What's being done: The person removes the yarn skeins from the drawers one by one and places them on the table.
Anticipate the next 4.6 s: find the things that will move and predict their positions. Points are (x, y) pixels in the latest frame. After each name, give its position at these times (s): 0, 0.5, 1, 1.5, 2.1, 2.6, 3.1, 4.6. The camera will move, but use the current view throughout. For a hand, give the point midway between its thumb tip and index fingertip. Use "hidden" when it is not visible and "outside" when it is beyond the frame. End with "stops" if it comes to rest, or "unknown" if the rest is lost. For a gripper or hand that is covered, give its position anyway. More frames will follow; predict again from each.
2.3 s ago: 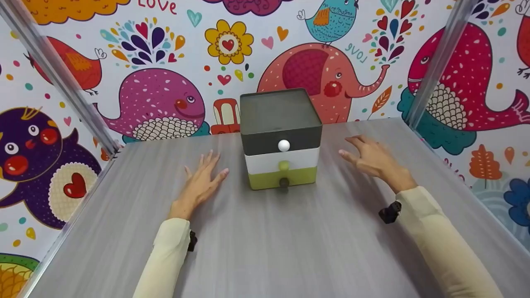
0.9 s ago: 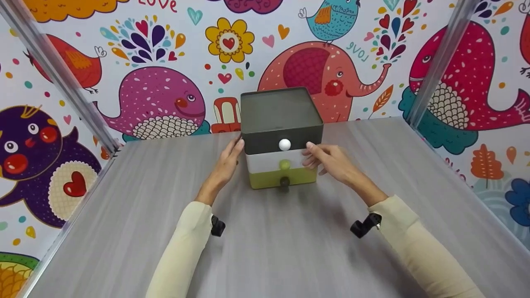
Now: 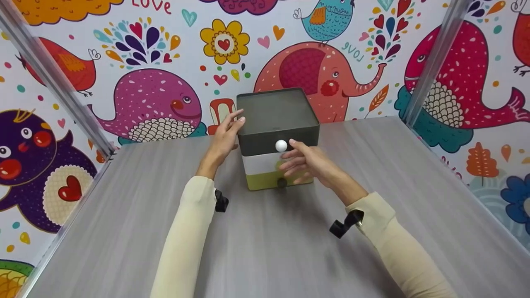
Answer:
dark gray drawer with white knob: (279, 141) (279, 141) (279, 140) (279, 140) (280, 144) (281, 146) (281, 147) (285, 160)
right hand: (286, 154) (281, 150) (277, 150) (277, 150) (278, 154) (280, 160) (279, 162) (286, 184)

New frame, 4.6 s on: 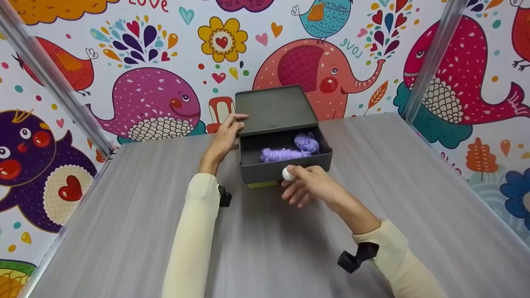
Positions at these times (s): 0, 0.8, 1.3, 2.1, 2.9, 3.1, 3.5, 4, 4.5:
dark gray drawer with white knob: (284, 157) (286, 162) (288, 166) stops
long purple yarn skein: (285, 155) (285, 155) (285, 155) (285, 155) (285, 155) (285, 155) (285, 155) (285, 155) (288, 176)
right hand: (285, 181) (289, 196) (293, 205) (293, 211) (300, 186) (294, 178) (290, 175) (285, 176) (284, 181)

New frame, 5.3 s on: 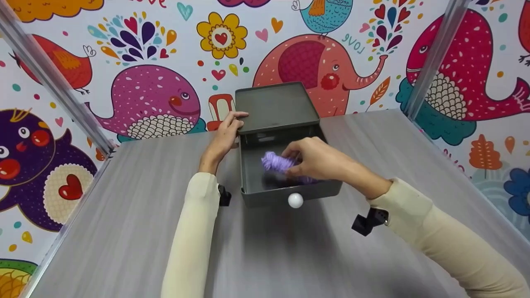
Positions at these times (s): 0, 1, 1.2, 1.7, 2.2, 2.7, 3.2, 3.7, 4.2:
long purple yarn skein: (288, 167) (308, 123) (317, 114) (341, 109) (346, 120) (342, 135) (341, 148) (344, 154) (344, 154)
right hand: (284, 170) (304, 124) (313, 116) (335, 110) (341, 123) (338, 139) (339, 151) (339, 155) (339, 150)

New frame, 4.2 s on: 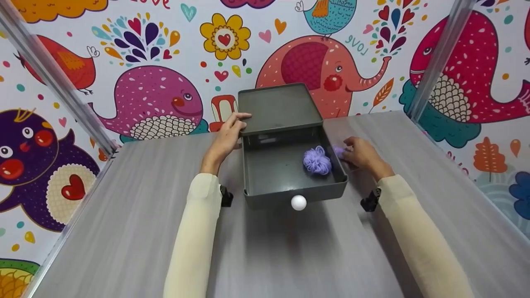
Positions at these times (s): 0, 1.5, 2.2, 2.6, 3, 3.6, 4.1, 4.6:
round purple yarn ball: (317, 161) (317, 161) (317, 161) (317, 161) (316, 160) (316, 167) (313, 165) (314, 140)
right hand: (342, 152) (338, 139) (322, 145) (314, 155) (309, 162) (311, 173) (307, 169) (307, 145)

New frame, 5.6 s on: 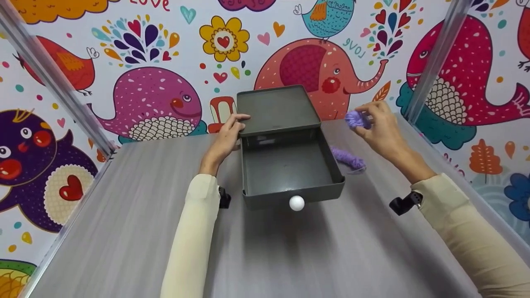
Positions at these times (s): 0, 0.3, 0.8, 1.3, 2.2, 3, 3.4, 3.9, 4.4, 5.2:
round purple yarn ball: (358, 120) (367, 123) (370, 134) (370, 147) (367, 153) stops
right hand: (355, 124) (364, 128) (370, 140) (372, 152) (368, 156) (357, 138) (352, 144) (351, 158) (329, 191) (297, 217)

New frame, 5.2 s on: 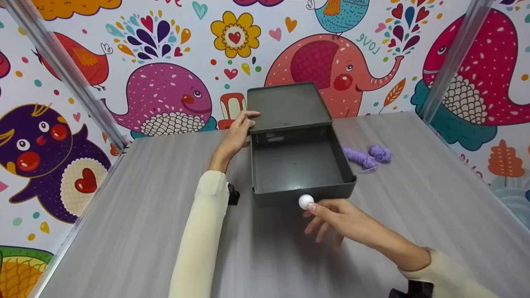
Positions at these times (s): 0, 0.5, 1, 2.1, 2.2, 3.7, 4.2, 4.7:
dark gray drawer with white knob: (301, 167) (300, 167) (300, 166) (296, 155) (296, 153) (292, 142) (291, 138) (291, 136)
right hand: (306, 216) (297, 210) (298, 210) (294, 179) (293, 176) (288, 155) (286, 150) (288, 148)

